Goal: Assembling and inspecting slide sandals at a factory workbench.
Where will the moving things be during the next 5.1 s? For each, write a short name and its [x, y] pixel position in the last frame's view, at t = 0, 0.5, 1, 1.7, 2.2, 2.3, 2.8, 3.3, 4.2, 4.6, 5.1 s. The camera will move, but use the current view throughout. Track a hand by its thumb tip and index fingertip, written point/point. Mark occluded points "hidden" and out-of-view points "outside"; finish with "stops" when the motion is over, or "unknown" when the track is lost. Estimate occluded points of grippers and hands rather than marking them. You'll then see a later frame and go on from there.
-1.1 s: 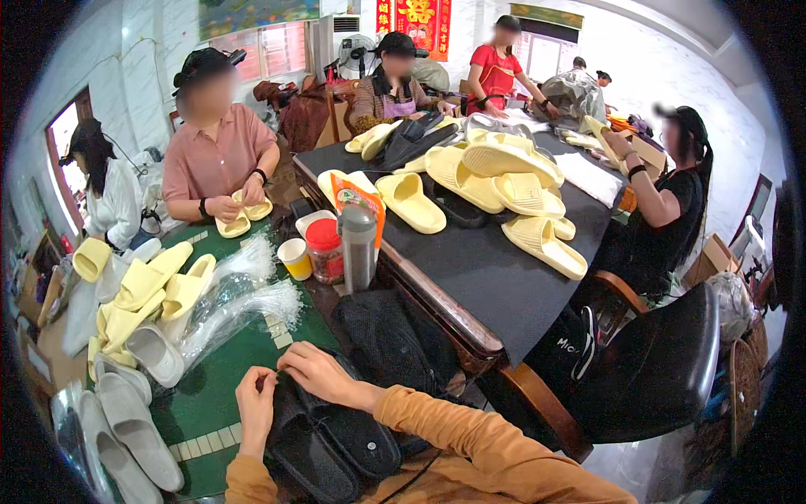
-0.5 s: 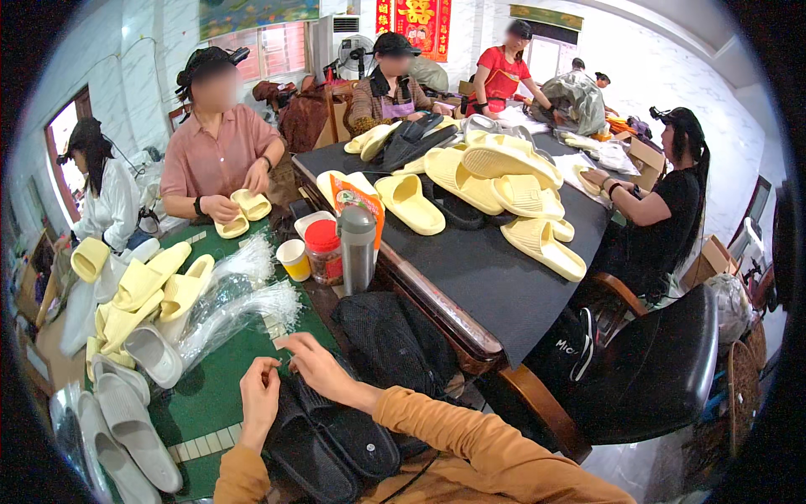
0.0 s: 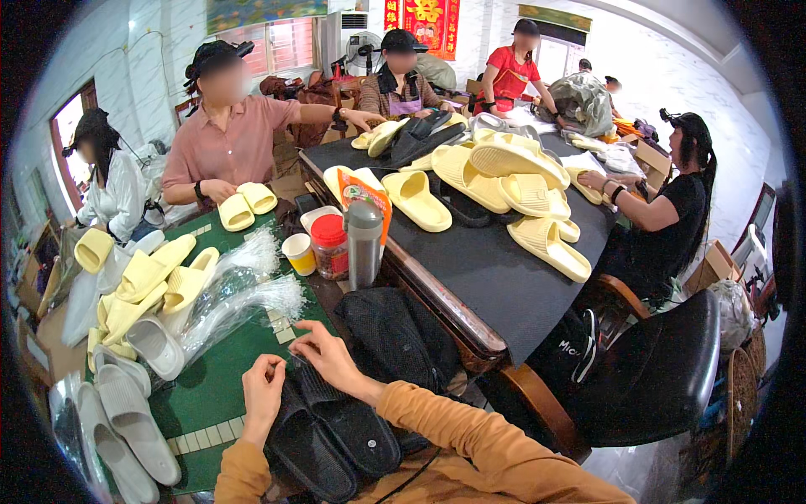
left hand: [281, 363]/[278, 366] [282, 366]/[282, 364] [280, 364]/[279, 364] [281, 365]/[280, 363] [282, 367]/[285, 363] [280, 366]/[282, 362] [282, 367]/[282, 364] [279, 361]/[278, 360] [297, 362]/[293, 359] [289, 364]/[285, 360] [274, 364]/[271, 364]
right hand: [298, 346]/[295, 329] [293, 365]/[293, 357] [292, 366]/[293, 360] [294, 367]/[293, 362] [295, 366]/[294, 359] [296, 365]/[294, 358] [292, 366]/[293, 360] [305, 353]/[301, 350] stops

